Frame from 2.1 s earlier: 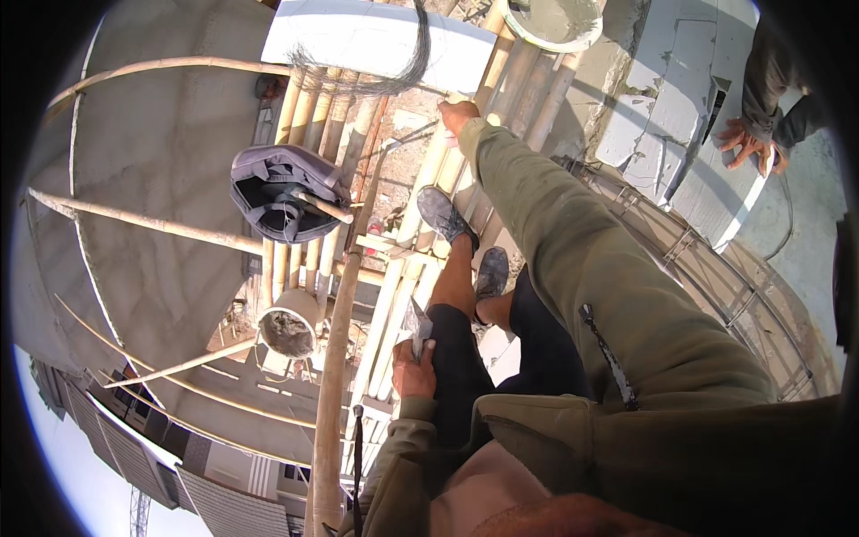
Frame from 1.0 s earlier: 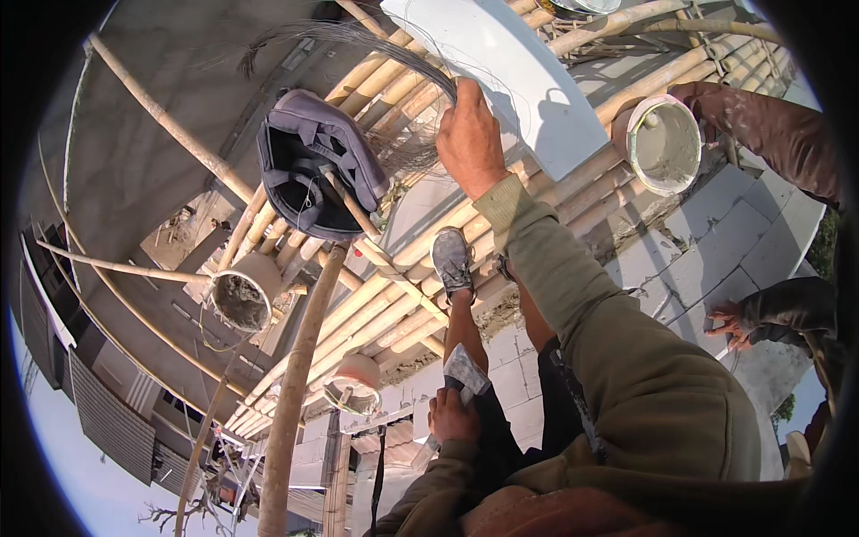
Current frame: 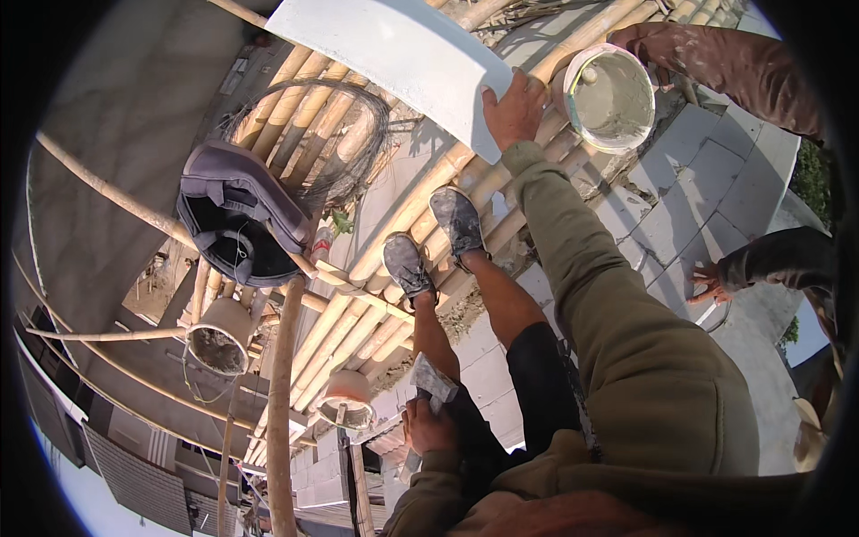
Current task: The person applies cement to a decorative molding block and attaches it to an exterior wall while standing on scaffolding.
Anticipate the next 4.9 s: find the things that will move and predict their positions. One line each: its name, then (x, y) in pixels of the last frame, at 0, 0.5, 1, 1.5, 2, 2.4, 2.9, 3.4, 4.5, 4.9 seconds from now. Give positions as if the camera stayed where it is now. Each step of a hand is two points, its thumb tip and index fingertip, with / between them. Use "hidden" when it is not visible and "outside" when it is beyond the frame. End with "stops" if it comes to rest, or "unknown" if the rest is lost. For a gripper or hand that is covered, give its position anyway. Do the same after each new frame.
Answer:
long white block: (403, 56) (418, 79) (432, 88) (422, 48) (427, 37) (427, 28) (428, 37) (379, 98) (350, 380) (333, 489)
hatchet: (429, 387) (387, 209) (446, 196) (436, 202) (375, 373) (428, 410) (493, 418) (498, 412) (544, 409) (548, 418)
left hand: (443, 407)/(429, 403) (405, 216)/(398, 221) (436, 146)/(435, 152) (444, 172)/(444, 181) (390, 377)/(392, 376) (444, 419)/(447, 421) (508, 421)/(513, 422) (513, 410)/(526, 409) (559, 416)/(572, 399) (558, 425)/(568, 408)
right hand: (485, 90)/(517, 73) (499, 126)/(515, 127) (521, 136)/(510, 138) (526, 129)/(574, 99) (532, 136)/(555, 103) (453, 58)/(450, 14) (412, 49)/(405, 17) (439, 131)/(402, 84) (381, 464)/(327, 458) (355, 531)/(326, 532)

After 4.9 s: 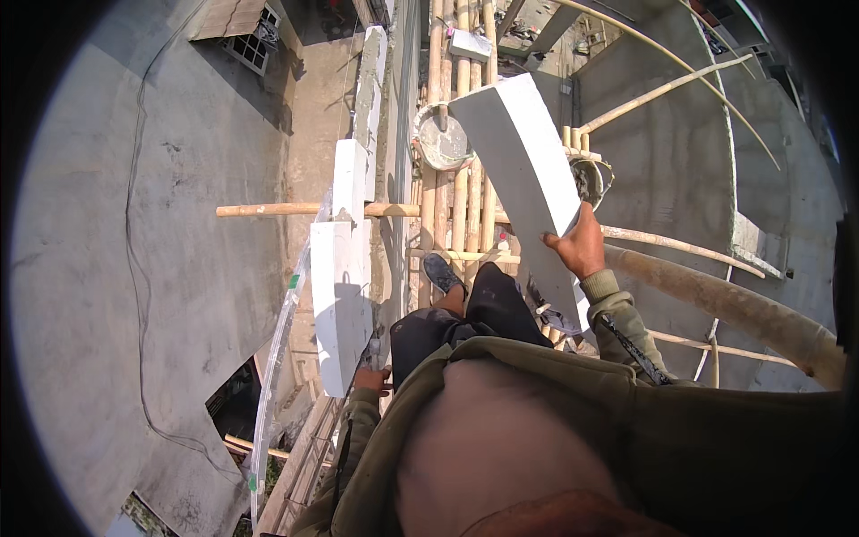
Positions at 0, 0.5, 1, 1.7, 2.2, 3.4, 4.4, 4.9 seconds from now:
long white block: (530, 188) (559, 139) (585, 158) (599, 111) (558, 34) hidden (355, 112) (361, 115)
hatchet: (374, 349) (354, 311) (335, 274) (359, 168) (383, 94) (483, 62) (487, 45) (485, 41)
left hand: (390, 369)/(379, 369) (381, 353)/(371, 351) (359, 294)/(350, 294) (400, 198)/(396, 199) (405, 95)/(403, 111) (495, 51)/(500, 65) (501, 39)/(502, 43) (501, 37)/(500, 41)
right hand: (548, 236)/(574, 210) (567, 141)/(595, 138) (590, 149)/(613, 156) (602, 110)/(627, 115) (576, 12)/(585, 1) outside (360, 62)/(340, 69) (368, 69)/(347, 73)

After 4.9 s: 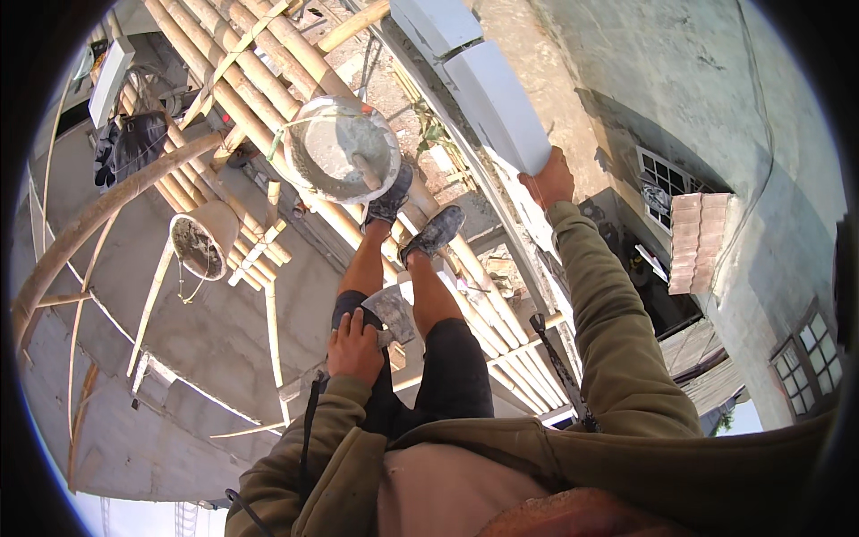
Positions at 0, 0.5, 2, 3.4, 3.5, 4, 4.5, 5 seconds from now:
long white block: (497, 107) (494, 104) (490, 153) stops
hatchet: (388, 318) (390, 315) (357, 299) (545, 216) (545, 187) (500, 131) (503, 246) (516, 269)
left hand: (371, 340)/(369, 333) (373, 342)/(371, 334) (352, 327)/(342, 316) (469, 73)/(434, 74) (465, 68)/(427, 60) (458, 69)/(450, 57) (471, 87)/(463, 41) (470, 106)/(490, 59)
right hand: (524, 174)/(551, 154) (522, 169)/(548, 150) (641, 169)/(635, 173) (507, 273)/(521, 260) (512, 247)/(533, 233) (481, 197)/(503, 178) (466, 288)/(470, 285) (518, 270)/(513, 268)

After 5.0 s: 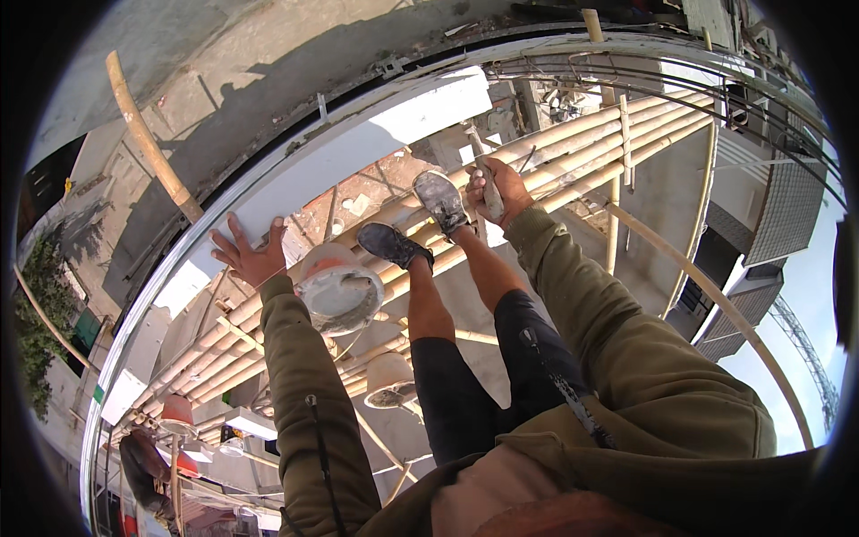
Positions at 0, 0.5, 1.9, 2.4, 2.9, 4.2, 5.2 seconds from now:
hatchet: (482, 164) (525, 154) (360, 169) (456, 221) (584, 235) (581, 289) (545, 159)
short white block: (494, 231) (494, 231) (494, 231) (494, 231) (494, 231) (494, 231) (499, 212)
left hand: (283, 218)/(231, 212) (282, 219)/(230, 214) (287, 217)/(234, 211) (340, 291)/(307, 289) (434, 375)/(408, 366) (408, 323)/(395, 319) (477, 219)/(467, 186)
right hand: (485, 159)/(479, 169) (520, 146)/(514, 153) (416, 188)/(417, 169) (526, 241)/(530, 222) (611, 274)/(619, 262) (560, 282)/(548, 291) (535, 187)/(543, 177)

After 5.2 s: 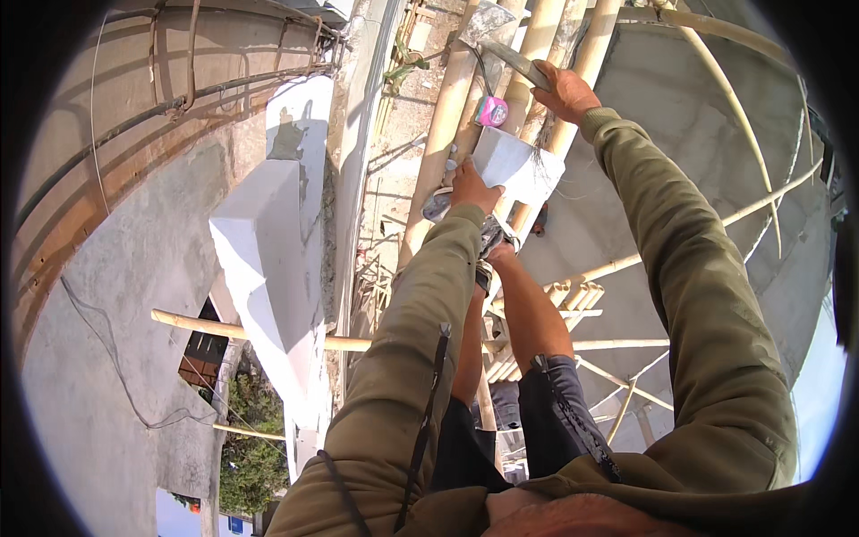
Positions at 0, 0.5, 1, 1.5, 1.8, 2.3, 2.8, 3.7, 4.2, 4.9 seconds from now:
short white block: (517, 165) (515, 190) (441, 315) (413, 466) (391, 518) (437, 449) (471, 424) (483, 402) (466, 398) (466, 379)
cement trowel: hidden hidden hidden hidden hidden (421, 351) (421, 351) (431, 329) (421, 367) (427, 384)
left hand: (504, 186)/(466, 153) (495, 204)/(474, 204) (433, 331)/(424, 317) (373, 458)/(401, 419) (377, 507)/(381, 431) (465, 442)/(437, 416) (490, 428)/(498, 395) (498, 406)/(500, 404) (480, 402)/(483, 392) (487, 393)/(488, 373)
right hand: (537, 89)/(538, 63) (560, 118)/(575, 103) (462, 242)/(476, 207) (398, 376)/(416, 284) (359, 467)/(362, 409) (400, 421)/(400, 386) (423, 415)/(449, 384) (438, 325)/(430, 311) (424, 368)/(422, 348) (438, 379)/(426, 368)

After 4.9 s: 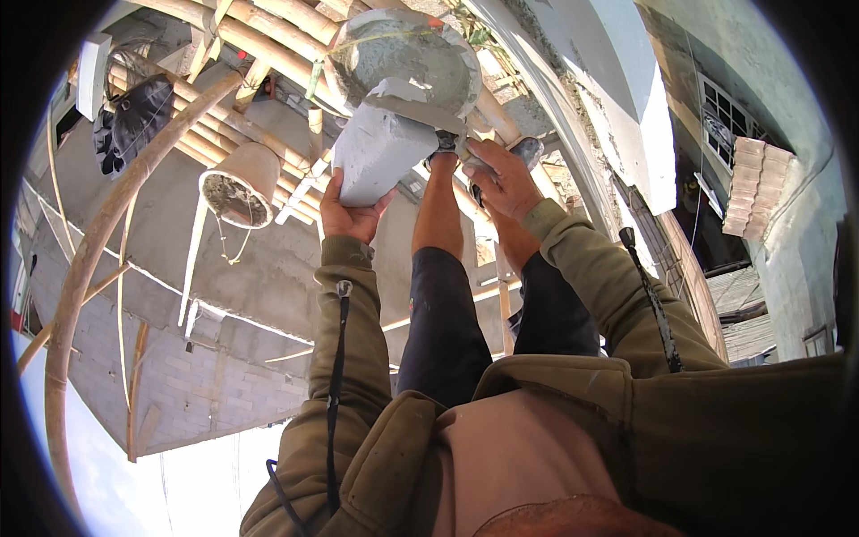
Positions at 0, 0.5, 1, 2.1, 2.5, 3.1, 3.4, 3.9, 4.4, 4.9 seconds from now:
short white block: (381, 148) (367, 158) (361, 150) (350, 161) (379, 147) (375, 151) (369, 150) (525, 190) (625, 317) (628, 252)
cement trowel: (419, 111) (405, 118) (429, 117) (445, 118) (430, 110) (405, 135) (440, 109) hidden hidden hidden
left hand: (338, 168)/(357, 161) (334, 181)/(353, 171) (324, 179)/(340, 171) (325, 192)/(336, 187) (345, 166)/(377, 167) (340, 171)/(384, 174) (325, 186)/(366, 194) (496, 262)/(456, 146) (605, 330)/(643, 308) (677, 262)/(672, 253)
right hand: (471, 168)/(470, 141) (467, 160)/(464, 133) (453, 132)/(452, 128) (471, 127)/(463, 122) (471, 183)/(475, 153) (466, 171)/(455, 144) (451, 132)/(462, 106) (578, 216)/(585, 203) (608, 326)/(647, 313) (611, 260)/(643, 267)

